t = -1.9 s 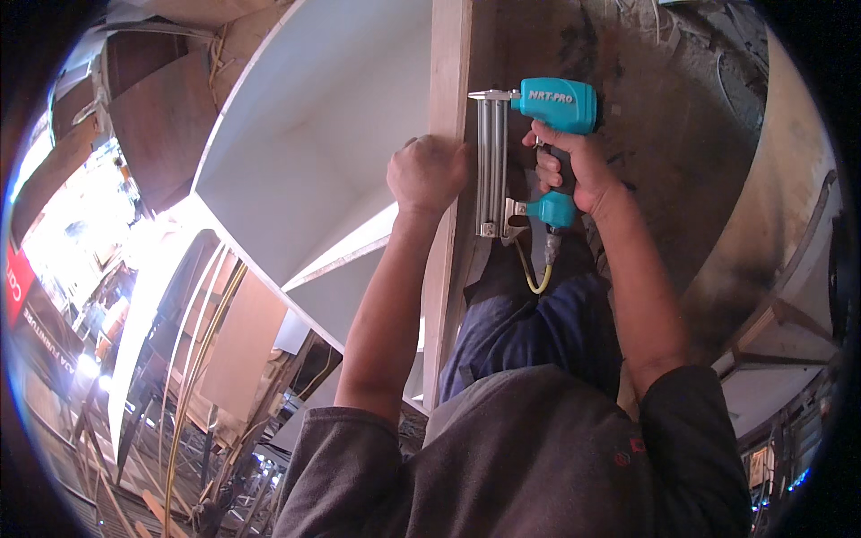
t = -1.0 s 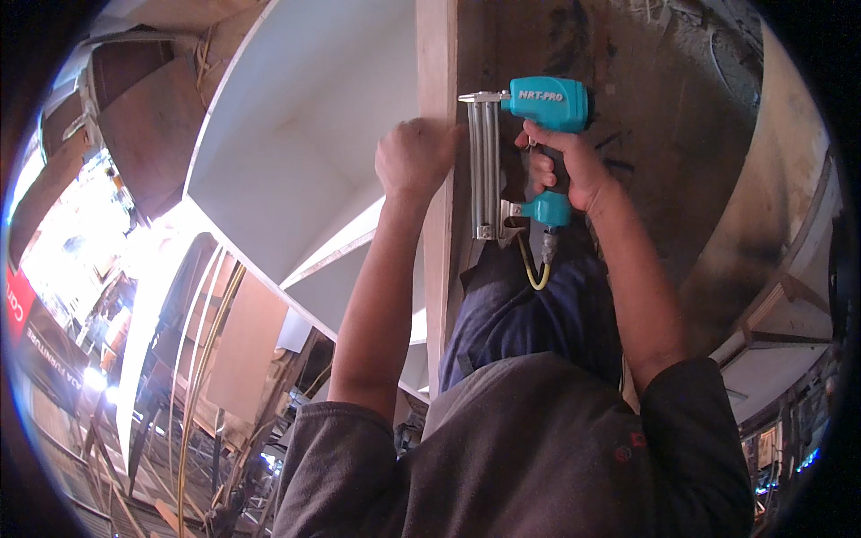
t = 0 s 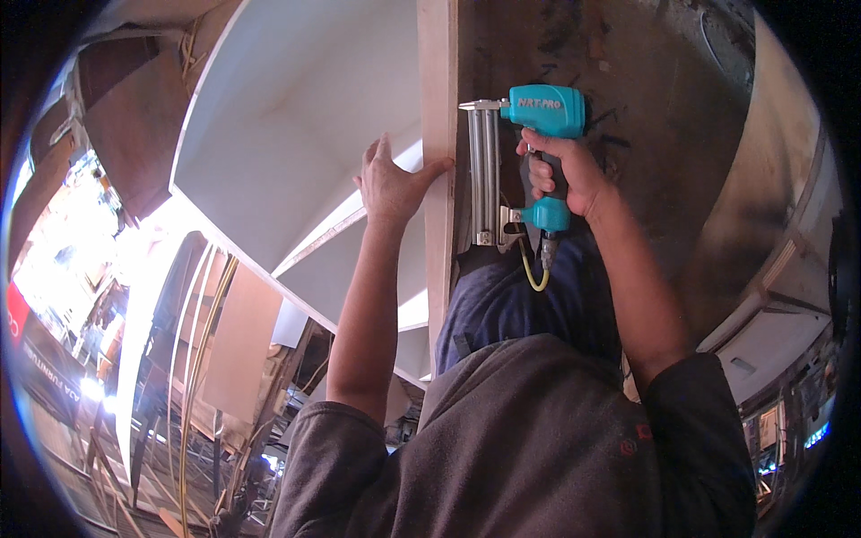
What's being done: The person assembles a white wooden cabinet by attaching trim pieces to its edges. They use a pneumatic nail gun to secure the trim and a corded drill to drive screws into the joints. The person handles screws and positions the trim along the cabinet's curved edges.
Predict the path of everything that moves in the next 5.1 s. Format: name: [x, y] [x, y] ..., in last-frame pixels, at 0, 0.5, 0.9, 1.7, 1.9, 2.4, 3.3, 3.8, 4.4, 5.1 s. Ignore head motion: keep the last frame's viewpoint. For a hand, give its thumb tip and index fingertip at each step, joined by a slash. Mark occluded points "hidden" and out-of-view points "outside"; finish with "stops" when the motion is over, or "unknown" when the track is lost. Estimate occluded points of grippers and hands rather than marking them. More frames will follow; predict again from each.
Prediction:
teal pneumatic nail gun: [526, 155] [524, 177] [520, 177] [654, 92] [620, 52] outside [367, 145] [373, 174] [359, 343] [432, 486]
yellow air hose: [538, 288] [542, 302] [542, 303] [536, 216] [525, 232] [490, 293] [477, 376] [465, 398] [460, 468] [427, 493]
left hand: [448, 165]/[382, 138] [449, 206]/[376, 164] [449, 213]/[371, 170] [505, 291]/[492, 248] [508, 285]/[498, 278] [475, 371]/[476, 366] [461, 450]/[465, 444] [455, 469]/[457, 470] [448, 532]/[446, 532] [428, 496]/[429, 497]
right hand: [525, 132]/[525, 153] [523, 153]/[520, 173] [520, 155]/[519, 174] [669, 71]/[658, 83] [631, 37]/[618, 51] [520, 32]/[522, 33] [331, 221]/[343, 208] [341, 249]/[351, 235] [359, 392]/[360, 380] [395, 402]/[392, 392]

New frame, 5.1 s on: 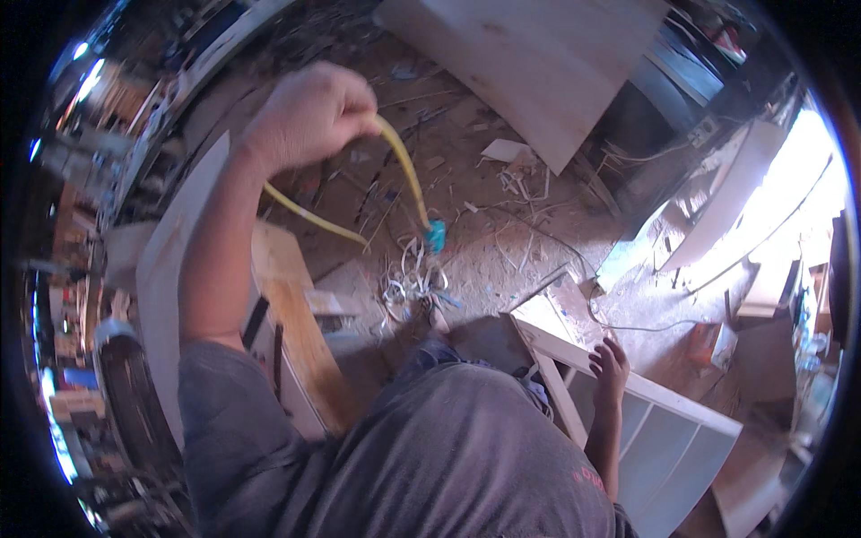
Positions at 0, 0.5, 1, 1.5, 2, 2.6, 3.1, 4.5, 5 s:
teal pneumatic nail gun: [435, 237] [378, 195] [414, 150] [461, 125] stops
yellow air hose: [390, 134] [337, 127] [371, 73] [430, 74] hidden hidden hidden hidden hidden
left hand: [373, 127]/[360, 118] [329, 120]/[322, 120] [360, 64]/[355, 65] [409, 58]/[406, 57] [436, 83]/[435, 81] [500, 196]/[499, 197] [551, 314]/[553, 312] [628, 473]/[628, 468] [619, 510]/[619, 504]
right hand: [603, 348]/[603, 340] [546, 360]/[553, 357] [581, 268]/[588, 270] [504, 292]/[507, 303] [396, 264]/[397, 275] [345, 390]/[341, 394] [361, 432]/[360, 435] outside outside

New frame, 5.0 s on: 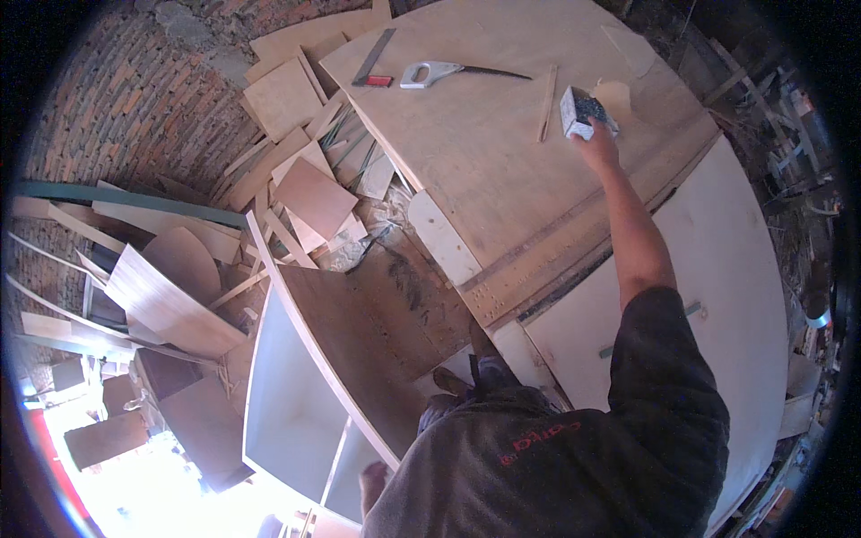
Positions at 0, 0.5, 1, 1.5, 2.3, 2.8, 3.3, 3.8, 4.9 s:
small white box of screws: [587, 113] [592, 135] [618, 305] [604, 303] stops
black corded drill: [671, 501] [671, 501] [671, 501] [671, 501] [671, 501] [671, 501] [661, 487] [660, 491] [370, 456]
left hand: [379, 461]/[380, 458] [382, 450]/[377, 444] [364, 430]/[361, 423] [382, 429]/[378, 423] [531, 452]/[532, 443] [532, 473]/[531, 466] [510, 431]/[508, 430] [509, 443]/[506, 444] [363, 432]/[363, 426]
right hand: [572, 134]/[588, 122] [595, 151]/[612, 143] [610, 317]/[621, 314] [611, 299]/[614, 293] [546, 452]/[548, 444] [551, 476]/[553, 468] [643, 505]/[653, 499] [632, 523]/[639, 516] [416, 456]/[408, 445]

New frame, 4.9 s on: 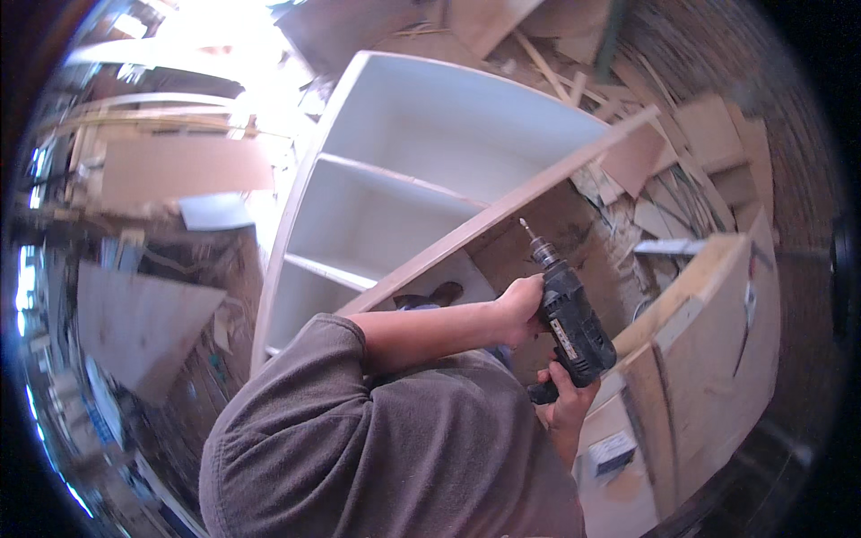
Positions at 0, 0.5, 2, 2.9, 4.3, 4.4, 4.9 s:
black corded drill: [573, 320] [585, 297] [540, 225] [542, 226] [542, 233] stops
small dark screw: hidden [493, 244] [515, 241] [517, 244] [496, 219] stops
left hand: [552, 283]/[567, 288] [489, 243]/[495, 247] [504, 232]/[510, 231] [505, 235]/[510, 234] [518, 212]/[522, 223] [517, 213]/[523, 224] [531, 218]/[536, 225]
right hand: [558, 364]/[565, 351] [596, 339]/[605, 315] [577, 244]/[554, 204] [576, 242]/[555, 203] [577, 250]/[550, 210] [578, 250]/[550, 211] [570, 253]/[542, 212]

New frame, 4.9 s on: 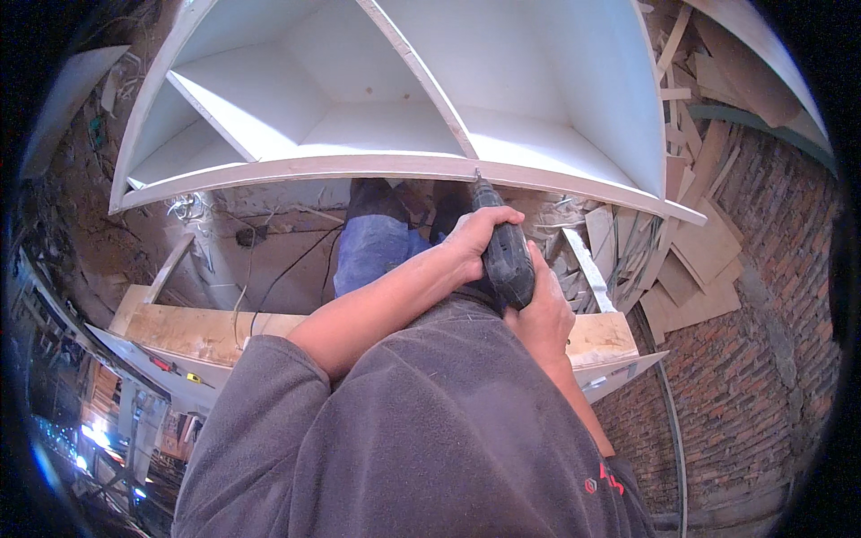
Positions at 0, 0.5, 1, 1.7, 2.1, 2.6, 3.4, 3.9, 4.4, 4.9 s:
black corded drill: [506, 250] [504, 246] [498, 244] [529, 263] [505, 387] [428, 403] [453, 354] [458, 358] [458, 380] [483, 373]
left hand: [517, 215]/[515, 222] [517, 210]/[513, 217] [512, 209]/[509, 217] [458, 171]/[450, 184] [321, 95]/[314, 95] [403, 129]/[394, 118] [510, 346]/[495, 344] [499, 358]/[493, 351] [481, 399]/[484, 383] [510, 395]/[512, 377]
right hand: [515, 300]/[534, 241] [514, 293]/[532, 237] [513, 293]/[527, 236] [519, 300]/[556, 273] [478, 394]/[478, 389] [409, 402]/[409, 395] [411, 393]/[410, 393] [416, 390]/[417, 392] [480, 409]/[483, 408] [529, 375]/[532, 361]

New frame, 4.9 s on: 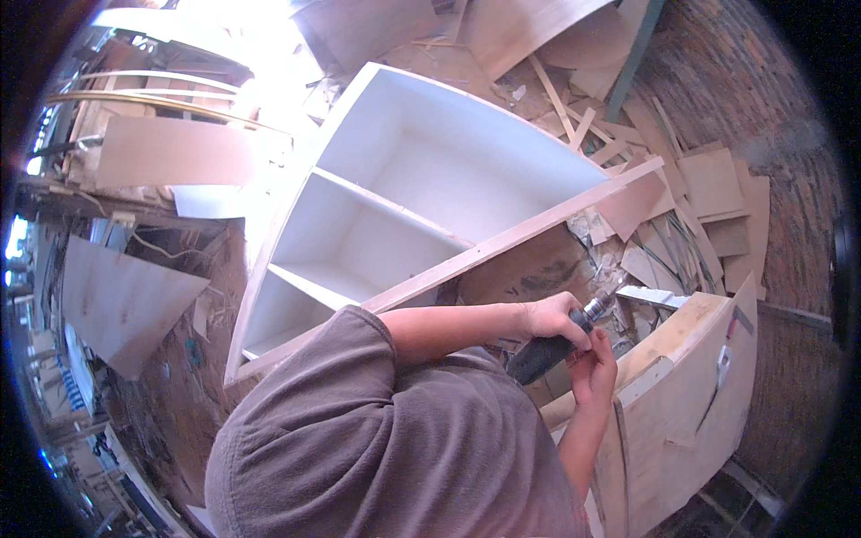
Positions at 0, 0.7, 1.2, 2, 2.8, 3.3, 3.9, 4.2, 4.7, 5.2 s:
black corded drill: [552, 347] [588, 275] [667, 288] [664, 248] [652, 215] [652, 207] [652, 213] [653, 215] [653, 210] [654, 208]
small dark screw: hidden hidden hidden [617, 210] [607, 211] [606, 212] [622, 177] stops
left hand: [584, 346]/[580, 340] [593, 225]/[589, 241] [585, 231]/[582, 228] [613, 202]/[615, 206] [604, 210]/[611, 211] [604, 211]/[608, 212] [633, 192]/[628, 202] [635, 194]/[621, 201] [634, 188]/[635, 197] [643, 191]/[644, 197]
right hand: [598, 334]/[594, 325] [575, 306]/[600, 281] [664, 318]/[667, 305] [673, 270]/[675, 256] [666, 238]/[666, 213] [664, 225]/[665, 207] [666, 218]/[666, 204] stops

